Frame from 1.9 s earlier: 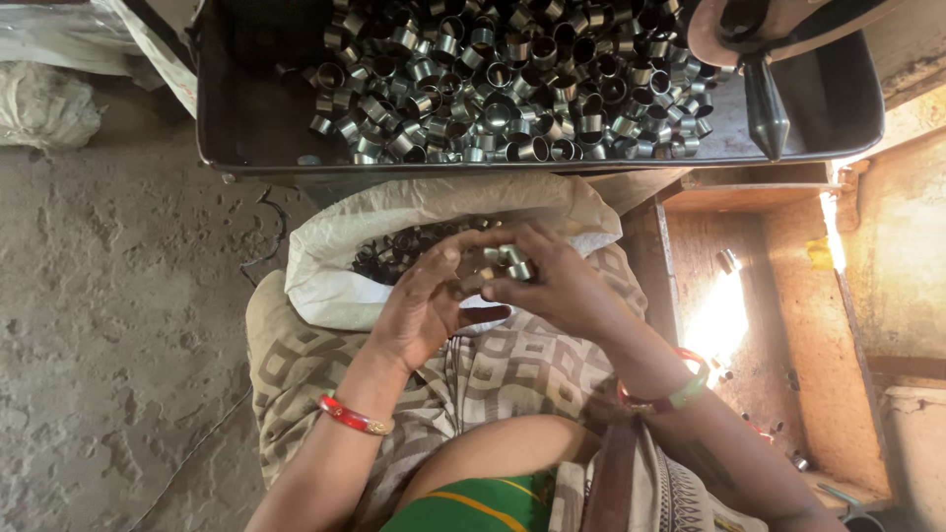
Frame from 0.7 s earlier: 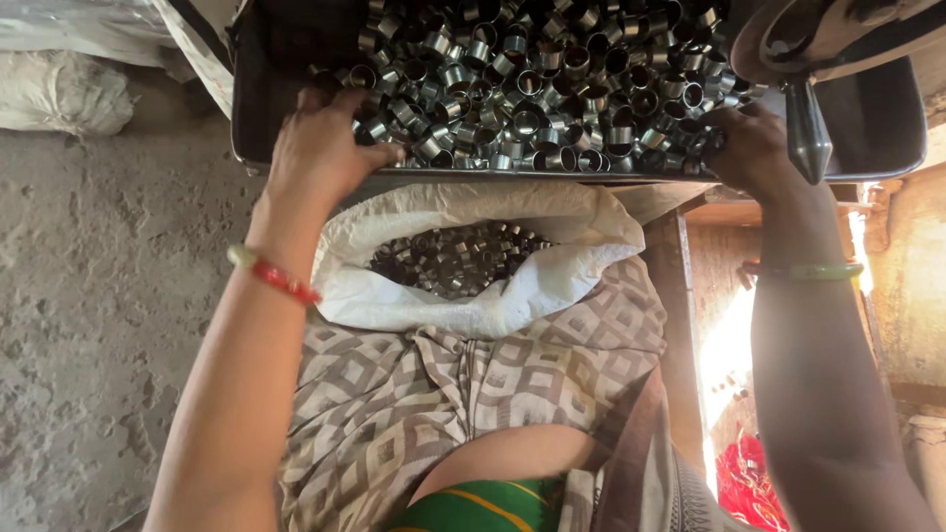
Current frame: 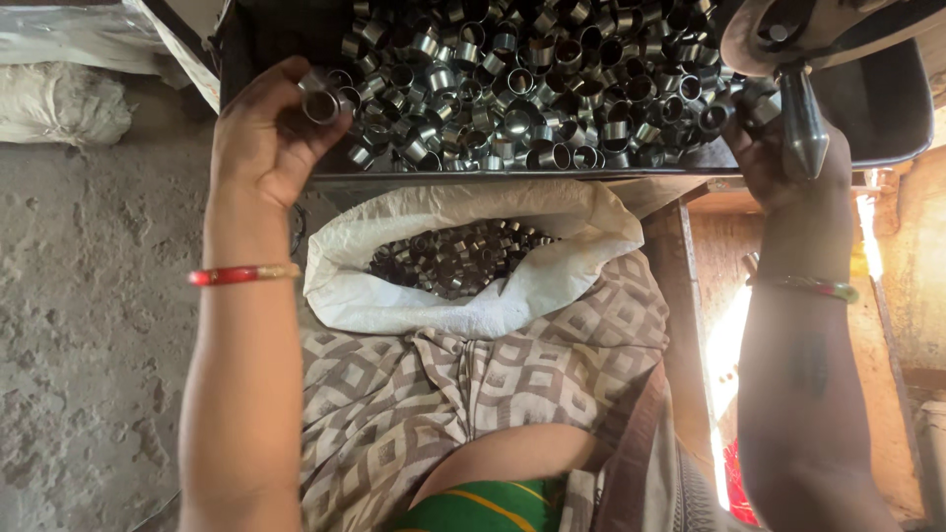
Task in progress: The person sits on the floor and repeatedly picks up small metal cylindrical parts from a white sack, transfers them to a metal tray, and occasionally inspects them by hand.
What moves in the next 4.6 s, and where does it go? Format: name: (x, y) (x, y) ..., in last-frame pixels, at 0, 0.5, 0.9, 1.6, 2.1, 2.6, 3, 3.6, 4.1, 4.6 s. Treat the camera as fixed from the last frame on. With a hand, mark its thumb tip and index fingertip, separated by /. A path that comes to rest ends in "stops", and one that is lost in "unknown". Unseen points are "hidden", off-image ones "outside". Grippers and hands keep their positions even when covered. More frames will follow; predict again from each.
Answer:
handful of shiny metal rings: (325, 100) (499, 236) (490, 263) (487, 265) (501, 297) (489, 276) (490, 286) (494, 278) (492, 282) (505, 291)
handful of shiny metal rings: (754, 108) (578, 164) (575, 186) (568, 244) (531, 283) hidden hidden hidden hidden hidden
handful of shiny metal rings: hidden hidden hidden hidden hidden hidden hidden (733, 110) (717, 114) (572, 274)
left hand: (302, 77)/(305, 59) (470, 206)/(496, 202) (470, 238)/(490, 234) (470, 236)/(481, 240) (497, 276)/(519, 282) (496, 286)/(504, 255) (490, 276)/(501, 258) (480, 261)/(493, 248) (469, 251)/(493, 243) (527, 269)/(529, 246)
right hand: (804, 87)/(777, 75) (594, 167)/(581, 147) (577, 198)/(564, 173) (574, 245)/(554, 236) (519, 297)/(519, 249) (700, 142)/(740, 109) (653, 114)/(725, 72) (772, 52)/(745, 63) (735, 64)/(730, 69) (584, 264)/(555, 250)

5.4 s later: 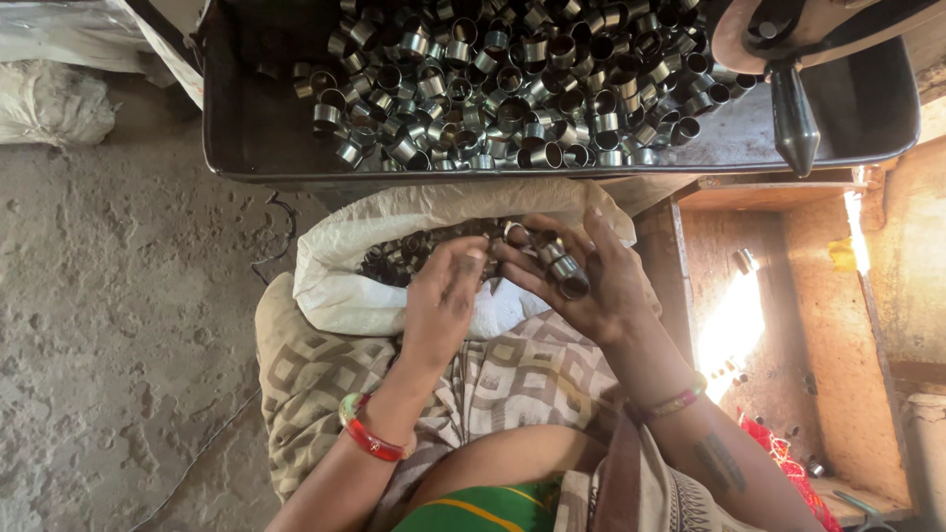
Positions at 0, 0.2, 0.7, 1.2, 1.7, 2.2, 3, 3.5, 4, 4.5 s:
handful of shiny metal rings: (550, 259) (501, 249) hidden hidden hidden hidden hidden hidden hidden hidden
handful of shiny metal rings: hidden hidden hidden hidden (688, 108) (651, 164) (507, 299) (486, 290) hidden hidden
left hand: (475, 253)/(481, 245) (456, 255)/(459, 241) (483, 281)/(479, 251) (488, 286)/(490, 268) (474, 288)/(486, 271) (477, 263)/(508, 267) (481, 266)/(516, 264) (473, 262)/(497, 258) (395, 225)/(398, 206) (354, 126)/(320, 69)
right hand: (596, 209)/(529, 227) (501, 235)/(497, 206) (544, 258)/(529, 229) (660, 98)/(719, 78) (696, 79)/(730, 69) (655, 153)/(647, 159) (541, 256)/(520, 229) (570, 246)/(550, 192) (694, 142)/(726, 85) (672, 135)/(715, 85)

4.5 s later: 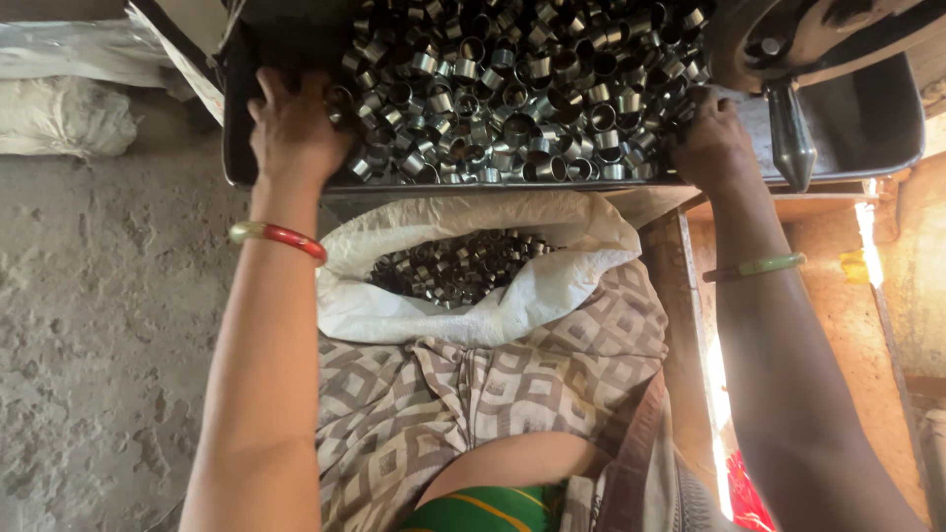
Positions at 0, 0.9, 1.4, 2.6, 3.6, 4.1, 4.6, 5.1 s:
handful of shiny metal rings: (338, 109) (402, 149) (452, 249) (483, 290) hidden hidden hidden hidden
handful of shiny metal rings: (680, 121) (635, 153) (563, 279) hidden hidden hidden hidden hidden
handful of shiny metal rings: hidden hidden hidden hidden hidden (368, 133) (341, 135) (344, 144)
handful of shiny metal rings: hidden hidden hidden hidden hidden hidden (691, 121) (751, 117)
left hand: (358, 139)/(325, 85) (389, 134)/(397, 131) (435, 226)/(448, 221) (457, 272)/(487, 271) (419, 259)/(425, 248) (419, 173)/(356, 106) (335, 123)/(340, 102) (330, 145)/(331, 119)
right hand: (670, 144)/(712, 95) (646, 128)/(629, 115) (587, 255)/(551, 246) (526, 283)/(509, 263) (642, 154)/(714, 88) (610, 172)/(675, 71) (675, 121)/(701, 70) (813, 78)/(776, 72)

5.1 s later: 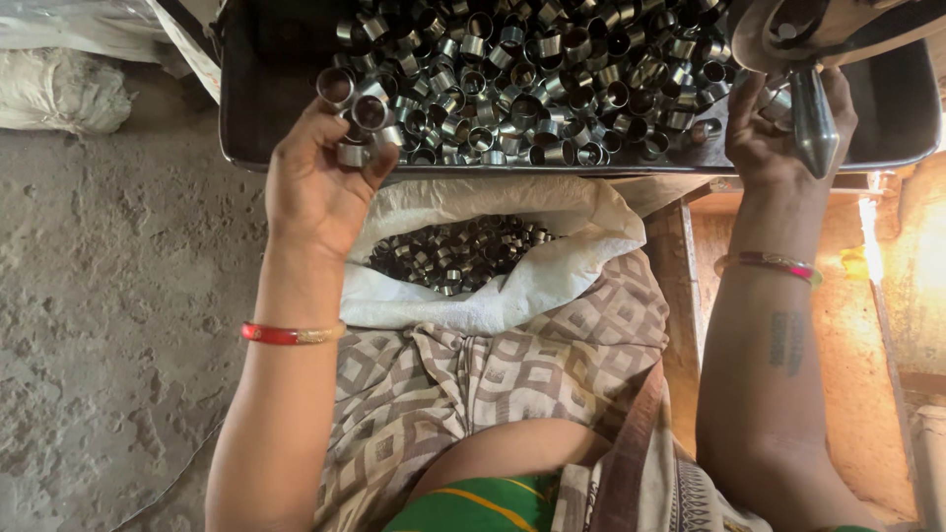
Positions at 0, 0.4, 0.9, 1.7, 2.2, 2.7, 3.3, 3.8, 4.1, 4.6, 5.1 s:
handful of shiny metal rings: (359, 118) (416, 144) (451, 270) (445, 282) (442, 289) (479, 305) (494, 300) (493, 309) (496, 303) (491, 295) (496, 304)
handful of shiny metal rings: (773, 106) (758, 103) (626, 239) (531, 257) hidden hidden hidden hidden hidden hidden hidden
handful of shiny metal rings: hidden hidden hidden hidden hidden hidden hidden (702, 111) (729, 105) (532, 267) (561, 267)
left hand: (346, 118)/(346, 92) (417, 167)/(412, 128) (446, 274)/(453, 241) (461, 263)/(467, 265) (440, 256)/(457, 251) (477, 259)/(509, 268) (494, 264)/(517, 268) (499, 277)/(512, 282) (488, 263)/(519, 268) (474, 248)/(521, 255) (490, 265)/(519, 272)
right hand: (839, 67)/(802, 59) (812, 70)/(776, 73) (648, 226)/(618, 192) (566, 270)/(530, 218) (544, 256)/(533, 220) (664, 156)/(651, 147) (633, 187)/(629, 180) (675, 129)/(723, 69) (733, 78)/(736, 66) (518, 284)/(524, 260) (540, 256)/(545, 229)

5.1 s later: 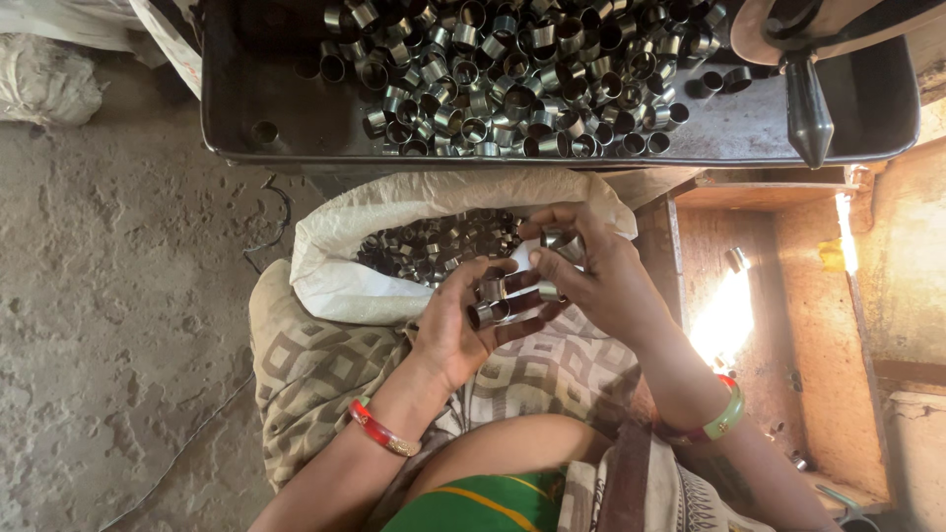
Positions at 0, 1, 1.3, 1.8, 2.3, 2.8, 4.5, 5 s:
handful of shiny metal rings: (556, 263) (575, 276) (562, 286) (562, 285) (555, 280) (563, 296) hidden hidden
handful of shiny metal rings: hidden hidden (371, 99) (366, 89) (417, 195) (442, 238) hidden hidden
left hand: (483, 262)/(512, 268) (407, 113)/(392, 95) (408, 143)/(364, 79) (364, 85)/(357, 58) (405, 189)/(420, 160) (426, 234)/(442, 205) (397, 96)/(397, 87) (403, 89)/(405, 82)
right hand: (534, 252)/(539, 225) (617, 226)/(575, 249) (590, 243)/(553, 261) (574, 260)/(549, 261) (567, 261)/(539, 259) (570, 256)/(541, 258) unknown

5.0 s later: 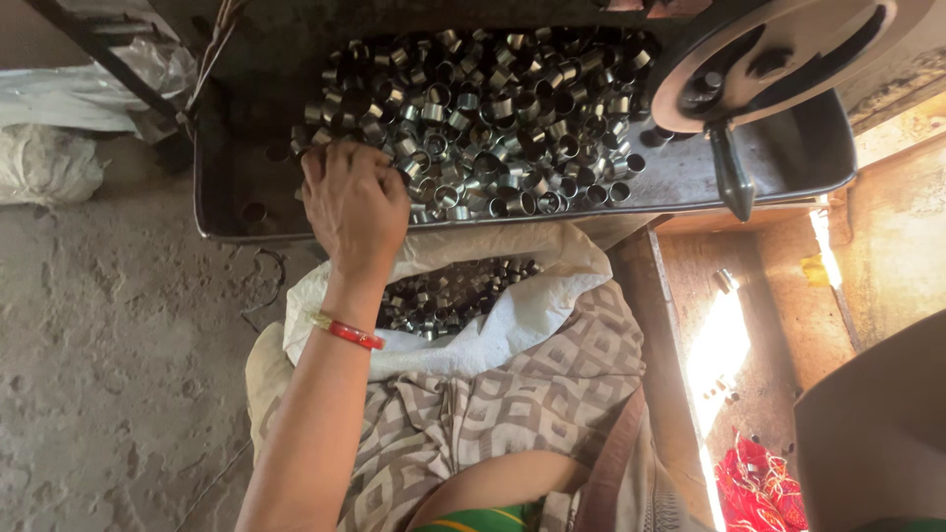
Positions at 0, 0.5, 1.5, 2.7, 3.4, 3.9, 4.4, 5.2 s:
left hand: (378, 169)/(379, 162) (379, 169)/(378, 161) (350, 135)/(309, 121) (555, 453)/(574, 463) (556, 452)/(571, 461) (528, 421)/(524, 433) (510, 445)/(505, 461) (395, 527)/(423, 515)

